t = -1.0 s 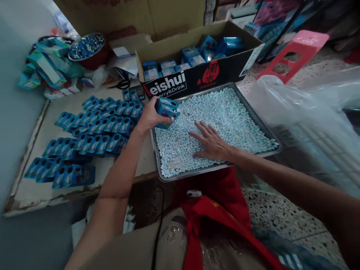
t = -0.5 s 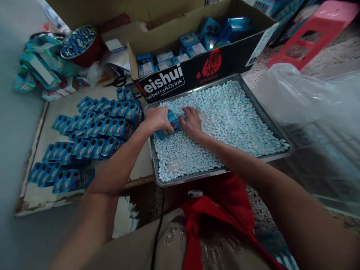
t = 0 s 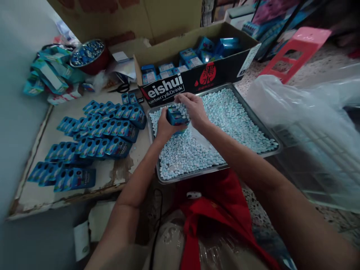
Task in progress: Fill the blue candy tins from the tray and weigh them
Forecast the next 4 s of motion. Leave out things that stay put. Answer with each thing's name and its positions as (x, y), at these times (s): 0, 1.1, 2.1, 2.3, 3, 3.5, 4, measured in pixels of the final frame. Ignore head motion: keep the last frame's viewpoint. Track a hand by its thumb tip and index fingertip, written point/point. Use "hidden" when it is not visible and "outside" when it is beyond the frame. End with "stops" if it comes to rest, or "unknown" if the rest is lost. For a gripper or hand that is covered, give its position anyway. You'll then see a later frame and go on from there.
pair of blue candy tins: (177, 118) (184, 126) (96, 174) (95, 166) stops
left hand: (185, 126)/(171, 112) (194, 135)/(178, 122) (109, 168)/(83, 177) (112, 170)/(79, 177) (136, 148)/(141, 146) (174, 72)/(172, 62) (163, 78)/(162, 59)
right hand: (173, 93)/(174, 102) (203, 109)/(202, 110) (200, 118)/(200, 118) (201, 114)/(201, 116) (194, 118)/(192, 121) (204, 50)/(201, 55) (178, 76)/(185, 72)

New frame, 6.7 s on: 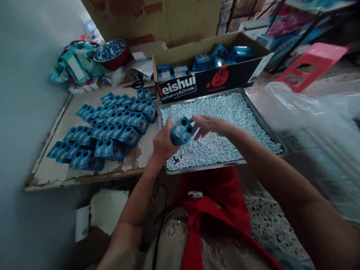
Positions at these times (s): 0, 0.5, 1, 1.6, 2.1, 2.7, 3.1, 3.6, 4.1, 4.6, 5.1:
pair of blue candy tins: (182, 131) (140, 136) (137, 140) (160, 126) (175, 120) (186, 123) (183, 123) (191, 114) (187, 112) (175, 120) (187, 122)
left hand: (183, 141)/(173, 121) (157, 143)/(135, 132) (151, 143)/(128, 131) (168, 134)/(154, 125) (172, 133)/(171, 119) (183, 130)/(184, 118) (183, 131)/(179, 117) (197, 123)/(186, 110) (192, 118)/(181, 108) (179, 126)/(173, 118) (194, 126)/(180, 118)
right hand: (185, 119)/(187, 126) (178, 121)/(177, 119) (173, 162)/(169, 157) (219, 102)/(219, 99) (206, 108)/(205, 107) (194, 110)/(192, 113) (190, 100)/(188, 109) (192, 80)/(195, 89) (211, 83)/(205, 89) (190, 104)/(194, 105) (191, 89)/(191, 100)

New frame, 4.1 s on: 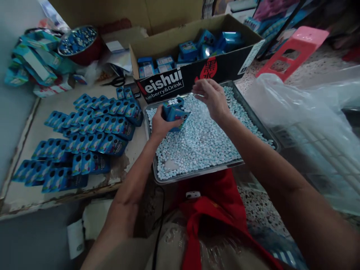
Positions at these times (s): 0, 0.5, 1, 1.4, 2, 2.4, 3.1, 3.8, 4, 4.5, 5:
pair of blue candy tins: (175, 115) (163, 124) (176, 125) (177, 116) (162, 123) (165, 128) (176, 122) (180, 122) (159, 135) (134, 162) (134, 166)
left hand: (181, 121)/(168, 110) (168, 130)/(161, 121) (184, 130)/(168, 122) (186, 122)/(169, 114) (171, 129)/(156, 124) (170, 137)/(158, 126) (184, 129)/(169, 118) (186, 133)/(171, 115) (169, 146)/(148, 133) (145, 168)/(122, 161) (138, 173)/(131, 154)
right hand: (199, 81)/(192, 88) (178, 103)/(182, 104) (177, 91)/(178, 102) (174, 82)/(177, 91) (181, 155)/(177, 131) (175, 115)/(178, 113) (212, 96)/(205, 105) (213, 93)/(204, 106) (209, 102)/(204, 113) (192, 127)/(189, 120) (175, 138)/(178, 139)

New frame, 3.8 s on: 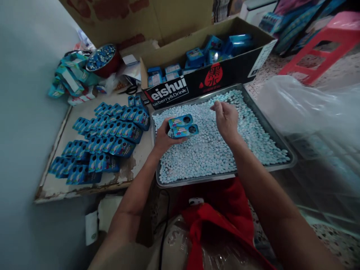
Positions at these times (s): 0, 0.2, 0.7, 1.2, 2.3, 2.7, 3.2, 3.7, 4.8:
pair of blue candy tins: (183, 127) (159, 141) (136, 166) (139, 168) (173, 137) (175, 137) (176, 137) (178, 137) (125, 162)
left hand: (188, 139)/(175, 120) (170, 151)/(152, 138) (149, 170)/(130, 162) (141, 175)/(135, 157) (179, 150)/(170, 131) unknown
right hand: (215, 100)/(208, 112) (213, 108)/(209, 118) (196, 132)/(193, 125) (179, 142)/(182, 144) (188, 105)/(184, 113) (174, 141)/(168, 130) (191, 103)/(188, 115) (202, 103)/(202, 116) (203, 121)/(207, 123)

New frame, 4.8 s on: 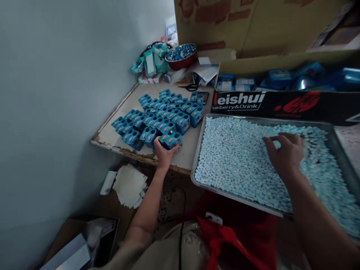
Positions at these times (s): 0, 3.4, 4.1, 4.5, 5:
pair of blue candy tins: (170, 140) (157, 136) stops
blue candy tin: hidden (225, 166) (275, 145) (211, 139) (214, 150)
blue candy tin: hidden (221, 175) (303, 146) (310, 135) (310, 135)
left hand: (178, 147)/(161, 139) (236, 155)/(225, 161) (282, 138)/(268, 130) (217, 135)/(206, 133) (219, 148)/(208, 145)
right hand: (266, 139)/(267, 143) (227, 190)/(231, 158) (294, 145)/(299, 146) (226, 112)/(223, 116) (212, 127)/(210, 127)

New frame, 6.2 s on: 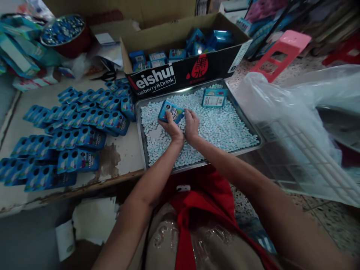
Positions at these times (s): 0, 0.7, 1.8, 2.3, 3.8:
blue candy tin: (171, 113) (168, 113) (168, 115) (153, 117) (160, 122)
left hand: (166, 110)/(166, 111) (174, 118)/(166, 112) (175, 121)/(164, 115) (160, 120)/(147, 114) (164, 124)/(154, 120)
right hand: (185, 109)/(178, 111) (190, 70)/(182, 82) (174, 79)/(168, 89) (174, 146)/(172, 127) (170, 110)/(173, 104)

